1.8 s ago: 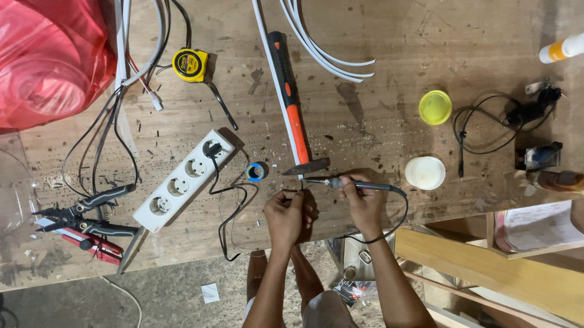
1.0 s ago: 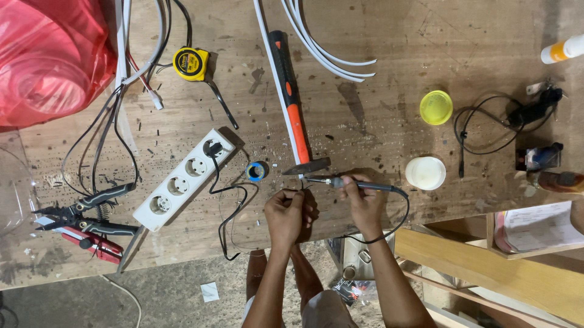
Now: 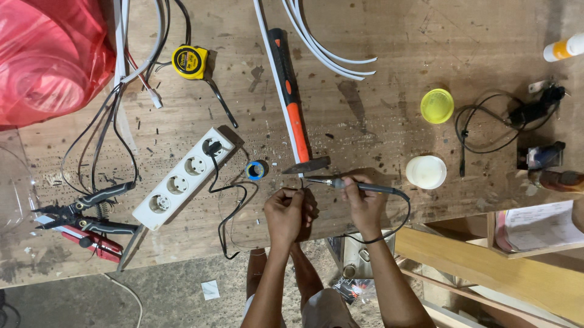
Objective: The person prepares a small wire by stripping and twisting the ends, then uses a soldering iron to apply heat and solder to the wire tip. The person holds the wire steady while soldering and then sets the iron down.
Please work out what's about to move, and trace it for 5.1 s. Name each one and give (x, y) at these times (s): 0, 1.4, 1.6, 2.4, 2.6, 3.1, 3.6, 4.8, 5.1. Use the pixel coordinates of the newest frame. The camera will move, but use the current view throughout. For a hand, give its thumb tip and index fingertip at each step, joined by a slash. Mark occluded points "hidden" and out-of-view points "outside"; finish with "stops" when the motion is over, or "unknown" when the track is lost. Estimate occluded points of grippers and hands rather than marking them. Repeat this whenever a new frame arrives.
left hand: (301, 193)/(305, 198) (301, 193)/(306, 198) (302, 193)/(306, 198) (301, 192)/(305, 197) (300, 192)/(304, 198) (303, 192)/(299, 195) (302, 196)/(297, 187) (300, 202)/(298, 197) (299, 200)/(299, 196)

